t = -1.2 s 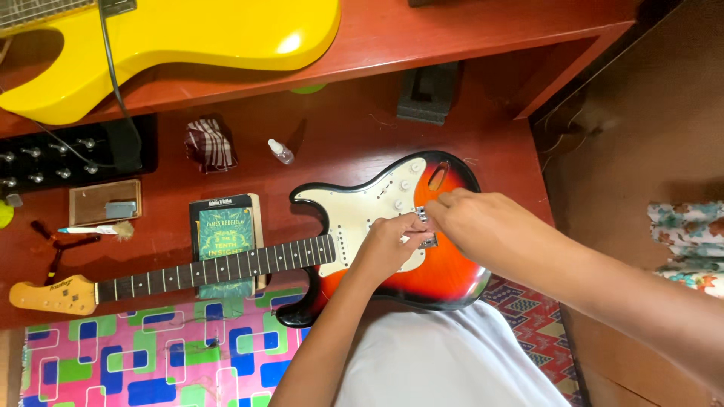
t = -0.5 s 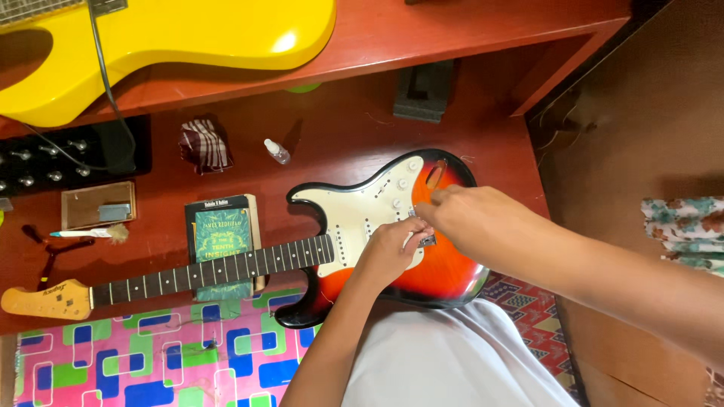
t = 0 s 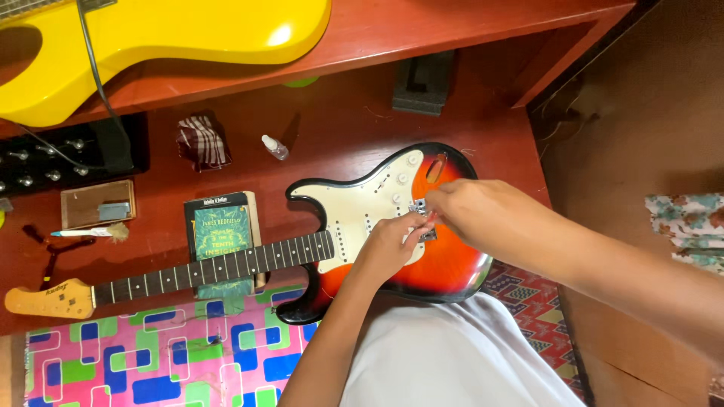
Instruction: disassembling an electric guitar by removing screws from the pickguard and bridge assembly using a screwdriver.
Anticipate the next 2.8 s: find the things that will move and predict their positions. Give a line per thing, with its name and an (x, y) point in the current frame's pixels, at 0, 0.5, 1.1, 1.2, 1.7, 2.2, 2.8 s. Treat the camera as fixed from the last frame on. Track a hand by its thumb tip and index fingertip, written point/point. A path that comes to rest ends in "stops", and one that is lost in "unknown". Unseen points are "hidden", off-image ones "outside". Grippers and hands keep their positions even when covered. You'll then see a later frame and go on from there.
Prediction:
left hand: (423, 235)/(428, 223) (433, 228)/(446, 215) (425, 230)/(423, 229) (428, 230)/(435, 226) (423, 219)/(433, 207) (428, 231)/(442, 222) (429, 228)/(436, 217)

